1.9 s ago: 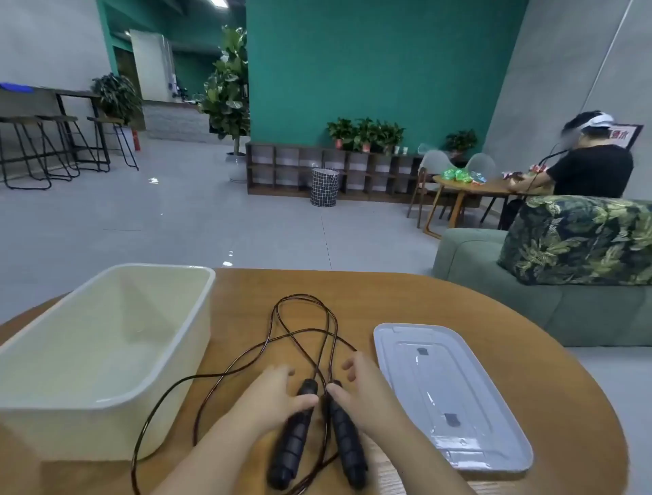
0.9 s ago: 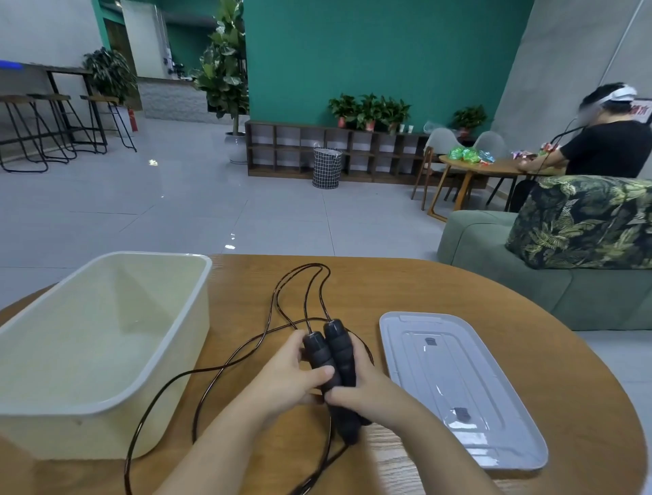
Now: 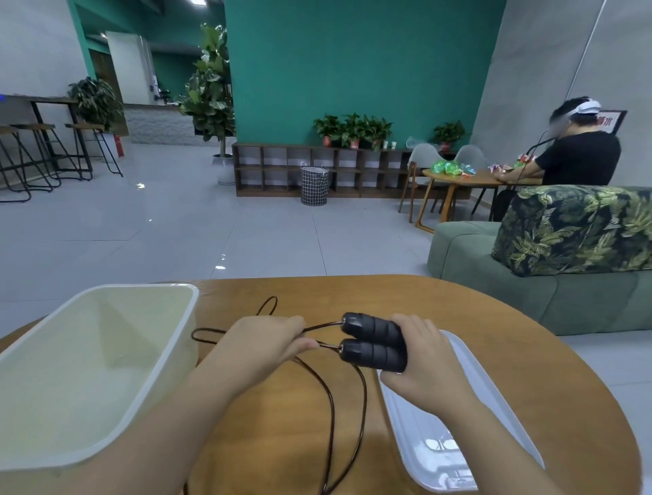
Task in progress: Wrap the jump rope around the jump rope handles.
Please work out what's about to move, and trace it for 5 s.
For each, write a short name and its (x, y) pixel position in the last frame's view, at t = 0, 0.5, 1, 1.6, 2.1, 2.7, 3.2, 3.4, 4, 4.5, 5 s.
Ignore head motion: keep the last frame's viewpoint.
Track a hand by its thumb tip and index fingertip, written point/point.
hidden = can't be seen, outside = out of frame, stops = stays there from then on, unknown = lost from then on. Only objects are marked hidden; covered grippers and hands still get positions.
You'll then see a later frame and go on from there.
black jump rope: (392, 346) (401, 347) (378, 334) (367, 345) (352, 379) (354, 332) (332, 357) (324, 360) (319, 365) (324, 359) (311, 366)
left hand: (314, 349)/(293, 339) (338, 344)/(352, 317) (354, 371)/(367, 335) (306, 345)/(312, 349) (329, 313)/(295, 301) (341, 351)/(331, 364) (324, 368)/(324, 397) (313, 368)/(322, 396) (305, 379)/(320, 387) (300, 378)/(310, 373) (294, 369)/(303, 387)
right hand: (387, 367)/(382, 329) (389, 339)/(379, 347) (362, 316)/(351, 328) (360, 371)/(348, 349) (369, 376)/(362, 349) (349, 346)/(362, 337) (325, 376)/(319, 377) (319, 368)/(320, 368) (312, 393)/(312, 359) (349, 358)/(320, 363) (339, 355)/(331, 346)

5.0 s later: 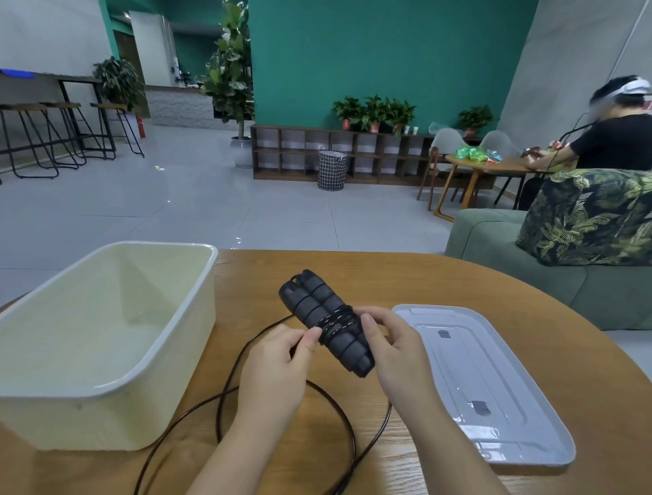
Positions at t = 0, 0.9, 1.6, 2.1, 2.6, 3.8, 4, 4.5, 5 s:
black jump rope: (332, 322) (346, 323) (327, 320) (336, 320) (344, 313) (332, 320) (330, 326) (329, 321) (321, 331)
left hand: (314, 326)/(322, 345) (316, 333)/(325, 338) (307, 320)/(315, 334) (307, 323)/(330, 310) (305, 322)/(324, 306) (317, 332)/(339, 312) (309, 330)/(323, 325) (306, 325)/(326, 326) (302, 325)/(310, 333)
right hand: (361, 316)/(353, 306) (370, 320)/(337, 332) (351, 319)/(345, 312) (335, 331)/(333, 333) (375, 305)/(333, 320) (331, 338)/(330, 330) (337, 335)/(339, 339) (355, 315)/(320, 334) (343, 325)/(339, 317)

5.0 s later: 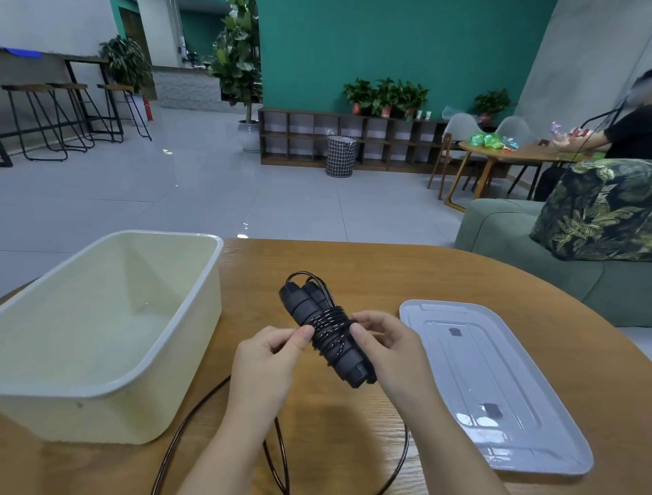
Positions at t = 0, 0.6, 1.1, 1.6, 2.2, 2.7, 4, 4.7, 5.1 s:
black jump rope: (329, 330) (338, 325) (340, 319) (326, 321) (351, 312) (332, 310) (346, 310) (335, 294) (330, 304)
left hand: (309, 324)/(318, 332) (315, 325)/(337, 313) (311, 319)/(323, 343) (300, 312)/(300, 343) (319, 325)/(337, 335) (314, 312)/(327, 329) (326, 314)/(341, 333) (323, 301)/(329, 314) (324, 300)/(314, 311)
right hand: (352, 324)/(348, 316) (334, 346)/(337, 326) (362, 320)/(327, 328) (329, 329)/(337, 294) (359, 321)/(336, 326) (352, 312)/(340, 314) (367, 337)/(327, 332) (325, 325)/(345, 295) (331, 325)/(324, 319)

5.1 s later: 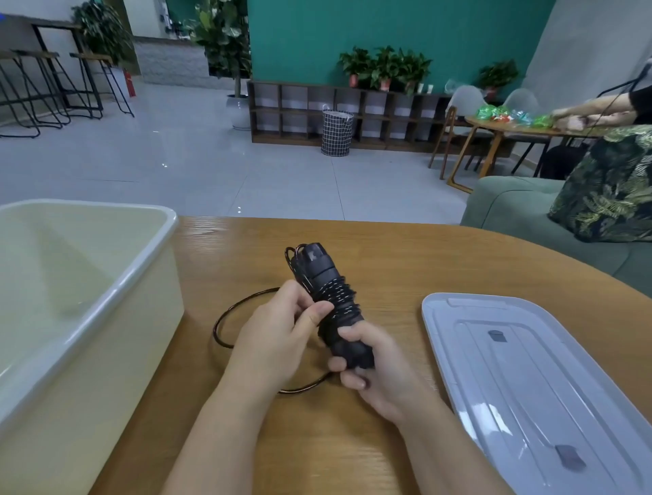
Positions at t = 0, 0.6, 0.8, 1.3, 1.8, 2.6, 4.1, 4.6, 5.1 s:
black jump rope: (334, 304) (341, 302) (330, 304) (350, 300) (337, 313) (345, 306) (351, 315) (357, 332) (370, 322)
left hand: (325, 299)/(311, 315) (316, 302)/(322, 307) (326, 307)/(318, 297) (330, 312)/(338, 284) (308, 283)/(311, 309) (322, 306)/(313, 329) (320, 312)/(331, 310) (328, 323)/(331, 332) (332, 315)/(292, 277)
right hand: (337, 335)/(326, 326) (353, 317)/(321, 311) (352, 311)/(348, 275) (337, 343)/(345, 294) (363, 355)/(323, 326) (325, 338)/(358, 274) (339, 331)/(328, 309) (358, 336)/(362, 269) (385, 293)/(390, 281)

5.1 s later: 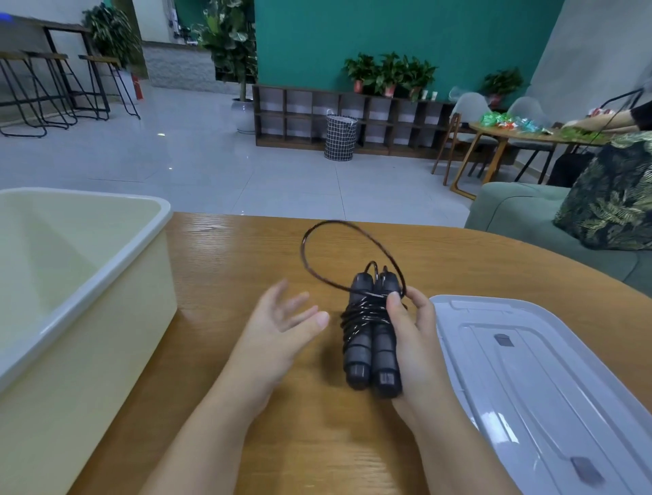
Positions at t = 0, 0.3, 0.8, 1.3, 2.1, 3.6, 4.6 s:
black jump rope: (371, 322) (340, 333) (325, 340) (324, 340) (325, 337) (329, 327) (335, 322)
left hand: (331, 314)/(290, 274) (360, 317)/(354, 308) (354, 327)/(320, 294) (351, 331)/(323, 294) (349, 327)/(339, 283) (347, 306)/(324, 276) (331, 299)/(311, 264)
right hand: (387, 292)/(393, 280) (348, 300)/(361, 291) (375, 300)/(345, 313) (402, 288)/(400, 262) (356, 309)/(344, 293) (356, 303)/(338, 288) (327, 314)/(325, 281)

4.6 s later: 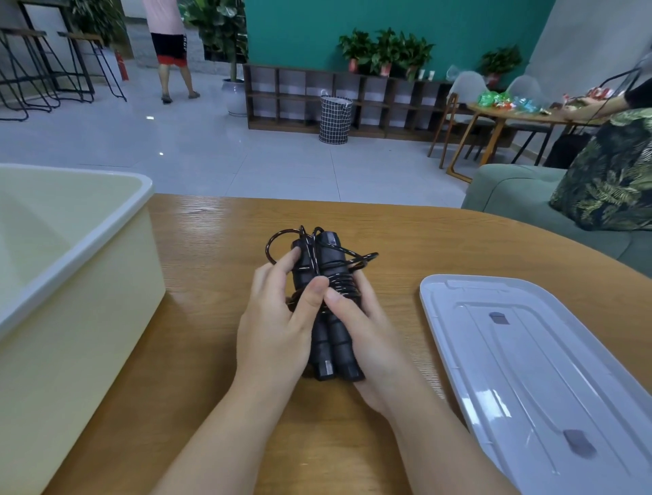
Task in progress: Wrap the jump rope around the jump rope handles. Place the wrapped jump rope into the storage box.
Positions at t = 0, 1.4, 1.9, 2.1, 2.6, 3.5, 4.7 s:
black jump rope: (328, 301) (343, 296) (337, 291) (328, 277) (397, 226) (408, 154) (296, 277)
cream plastic storage box: (42, 308) (42, 308) (42, 308) (42, 308) (8, 305) (270, 279) (289, 294)
left hand: (323, 277)/(303, 242) (251, 261)/(231, 304) (263, 267)/(263, 308) (241, 239)/(240, 287) (117, 255)/(122, 239) (285, 281)/(339, 294) (235, 284)/(217, 288)
right hand: (319, 293)/(318, 260) (337, 287)/(356, 250) (362, 276)/(345, 242) (333, 265)/(333, 228) (421, 192)/(417, 148) (414, 102)/(405, 76) (285, 254)/(287, 257)

